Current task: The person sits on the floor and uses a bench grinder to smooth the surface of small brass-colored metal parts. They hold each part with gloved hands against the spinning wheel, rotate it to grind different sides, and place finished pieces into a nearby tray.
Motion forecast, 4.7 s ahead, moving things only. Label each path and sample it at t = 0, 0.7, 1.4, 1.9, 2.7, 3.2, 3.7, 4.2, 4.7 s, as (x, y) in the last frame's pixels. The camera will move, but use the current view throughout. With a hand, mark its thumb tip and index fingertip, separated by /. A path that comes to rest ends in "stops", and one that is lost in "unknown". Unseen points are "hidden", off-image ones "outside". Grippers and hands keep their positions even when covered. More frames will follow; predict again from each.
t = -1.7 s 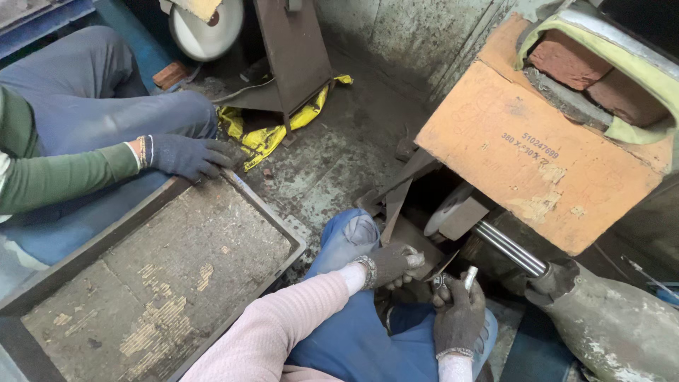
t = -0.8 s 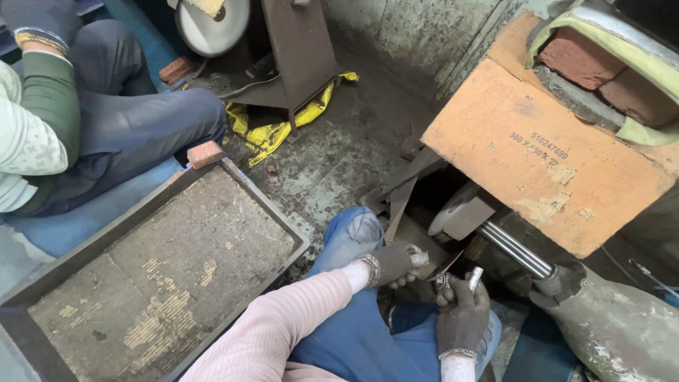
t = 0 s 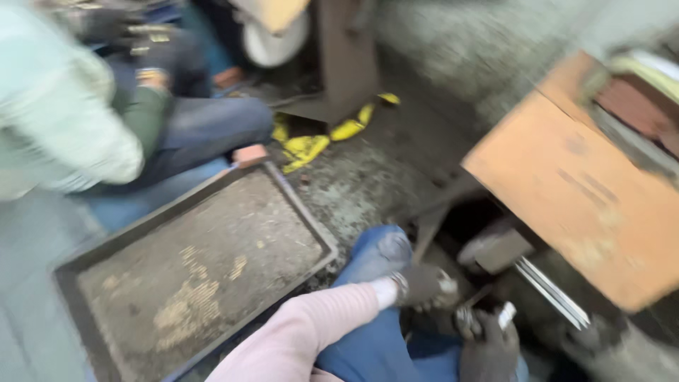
shiny brass tap fitting: (504, 317) (505, 319) (502, 323) (502, 324) (505, 325) (502, 375) (517, 317) (503, 317) (494, 312)
left hand: (457, 285)/(446, 299) (454, 288)/(443, 296) (455, 288)/(438, 302) (456, 289)/(441, 301) (459, 291)/(442, 303) (447, 281)/(440, 289) (335, 139)/(331, 143) (464, 286)/(461, 290) (457, 291)/(453, 295)
right hand: (466, 322)/(474, 317) (486, 307)/(493, 303) (482, 323)/(483, 317) (485, 319)/(494, 312) (491, 321)/(495, 315) (489, 320)/(491, 313) (497, 314)/(507, 311) (491, 317)/(493, 312) (480, 314)/(480, 314)

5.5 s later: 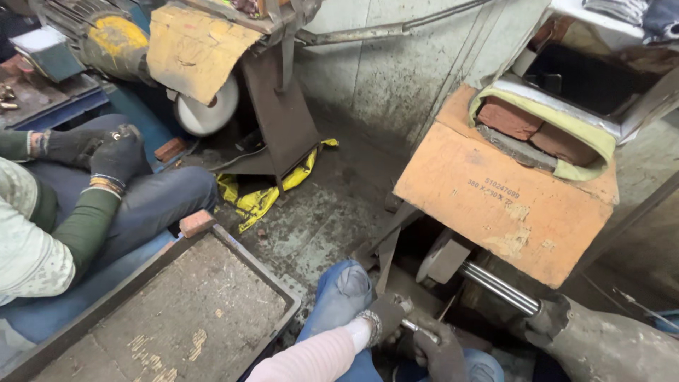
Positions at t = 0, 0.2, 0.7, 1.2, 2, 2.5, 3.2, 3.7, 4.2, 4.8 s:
shiny brass tap fitting: (416, 328) (415, 325) (419, 320) (410, 316) (420, 312) (405, 313) (403, 321) (419, 310) (420, 294) (418, 288)
left hand: (411, 303)/(406, 307) (410, 301)/(407, 307) (411, 298)/(408, 306) (389, 302)/(388, 309) (402, 291)/(403, 301) (400, 309)/(395, 296) (400, 294)/(403, 282) (400, 292)/(397, 299) (404, 288)/(404, 298) (403, 284)/(410, 292)
right hand: (415, 335)/(413, 323) (418, 332)/(420, 321) (422, 325)/(423, 315) (424, 324)/(423, 317) (426, 321)/(429, 307) (420, 316)/(421, 311) (415, 319)/(412, 314) (424, 319)/(427, 307) (429, 300)/(429, 292) (433, 288)/(428, 291)

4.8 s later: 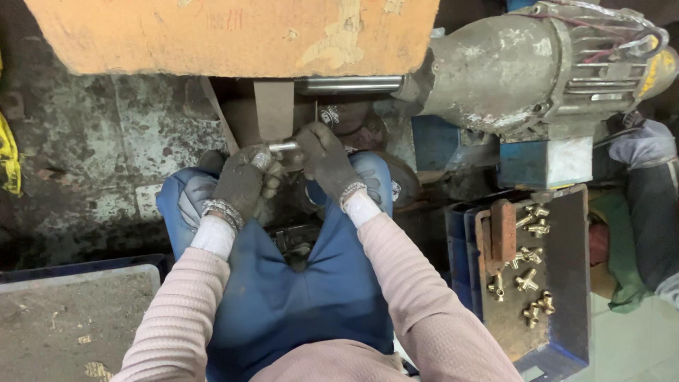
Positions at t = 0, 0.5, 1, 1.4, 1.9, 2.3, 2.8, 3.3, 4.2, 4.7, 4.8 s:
shiny brass tap fitting: (285, 146) (287, 155) (286, 150) (289, 146) (285, 166) (280, 154) (288, 148) (289, 160) (311, 160) stops
left hand: (266, 155)/(279, 156) (263, 161)/(273, 171) (268, 158)/(281, 166) (269, 152)/(277, 162) (265, 181)/(266, 186) (264, 162)/(276, 170) (269, 153)/(281, 165) (274, 164)/(278, 175) (299, 163)/(308, 168) stops
right hand: (301, 134)/(299, 140) (302, 152)/(297, 141) (302, 143)/(297, 138) (302, 129)/(298, 140) (300, 164)/(294, 151) (296, 147)/(295, 139) (301, 133)/(297, 143) (307, 159)/(303, 150) (320, 152)/(319, 156) (327, 162)/(327, 146) (326, 158)/(326, 142)

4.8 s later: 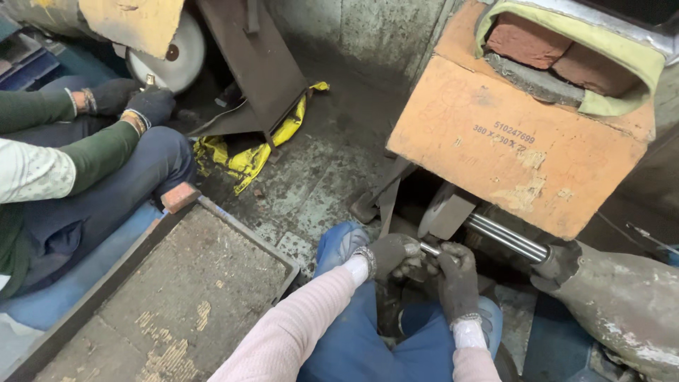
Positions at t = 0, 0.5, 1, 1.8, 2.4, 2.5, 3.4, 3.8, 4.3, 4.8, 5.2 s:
right hand: (443, 255)/(447, 245) (438, 246)/(435, 248) (442, 260)/(442, 255) (438, 251)/(436, 253) (444, 258)/(449, 249) (445, 257)/(450, 248) (437, 250)/(434, 255) (438, 261)/(441, 249) (437, 255)/(436, 263) (433, 240)/(428, 246) (438, 241)/(431, 245)

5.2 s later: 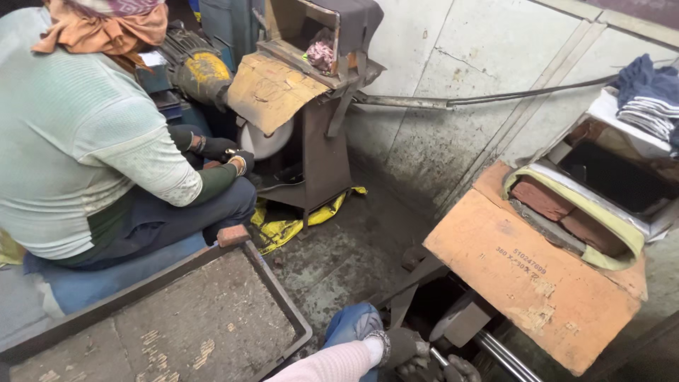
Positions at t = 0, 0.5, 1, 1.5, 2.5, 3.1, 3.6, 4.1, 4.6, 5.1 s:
shiny brass tap fitting: (440, 359) (446, 355) (447, 361) (450, 347) (447, 353) (443, 350) (451, 355) (452, 352) (445, 354) (457, 358)
left hand: (434, 348)/(429, 362) (432, 350)/(433, 358) (432, 355)/(429, 364) (438, 342)/(439, 355) (437, 347)/(436, 359) (430, 352)/(430, 358) (437, 352)/(434, 360) (438, 344)/(440, 355) (431, 355)/(432, 358) (444, 350)/(444, 361)
right hand: (449, 343)/(441, 347) (453, 353)/(448, 364) (457, 366)/(456, 360) (459, 356)/(457, 350) (454, 358)/(453, 354) (453, 350)/(449, 359) (456, 365)/(457, 354) (464, 356)/(463, 351) (460, 352)/(450, 358) (461, 367)/(466, 356)

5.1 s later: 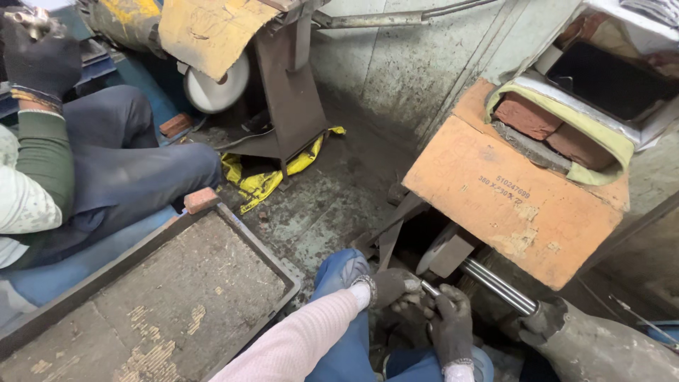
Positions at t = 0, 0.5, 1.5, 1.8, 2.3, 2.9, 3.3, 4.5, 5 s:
right hand: (436, 297)/(440, 286) (436, 282)/(433, 288) (440, 295)/(442, 287) (438, 284)/(436, 286) (424, 312)/(424, 297) (439, 287)/(441, 284) (437, 287)/(430, 293) (436, 281)/(421, 290) (437, 295)/(444, 286)

